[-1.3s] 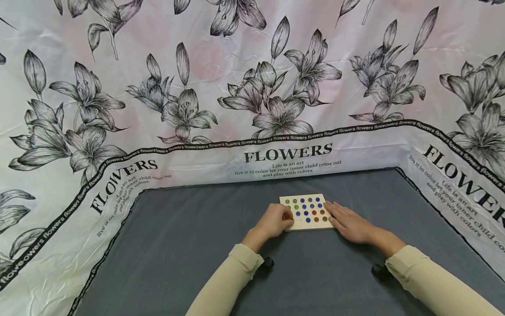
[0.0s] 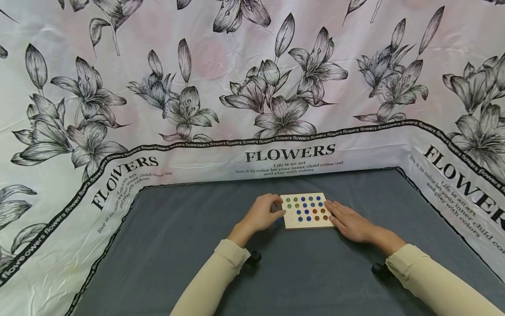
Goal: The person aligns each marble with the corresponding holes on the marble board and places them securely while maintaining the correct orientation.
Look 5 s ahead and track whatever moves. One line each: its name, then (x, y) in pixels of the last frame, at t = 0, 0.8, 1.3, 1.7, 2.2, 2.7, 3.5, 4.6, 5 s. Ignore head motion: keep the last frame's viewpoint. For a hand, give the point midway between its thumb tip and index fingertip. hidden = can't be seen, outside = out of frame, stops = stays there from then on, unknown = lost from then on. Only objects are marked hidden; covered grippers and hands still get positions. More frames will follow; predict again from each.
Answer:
blue glass marble: hidden (271, 219) (271, 219) (274, 220) (280, 217) (288, 211) (291, 215) stops
left hand: (288, 207) (281, 218) (283, 222) (282, 222) (284, 214) (293, 211) (296, 215) (284, 215) (283, 218)

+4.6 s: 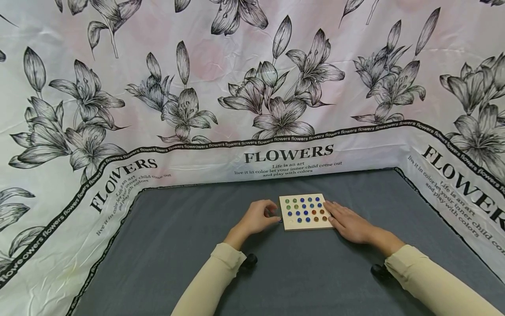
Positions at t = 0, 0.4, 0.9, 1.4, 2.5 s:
left hand: (283, 212) (281, 216) (283, 218) (285, 220) (292, 219)

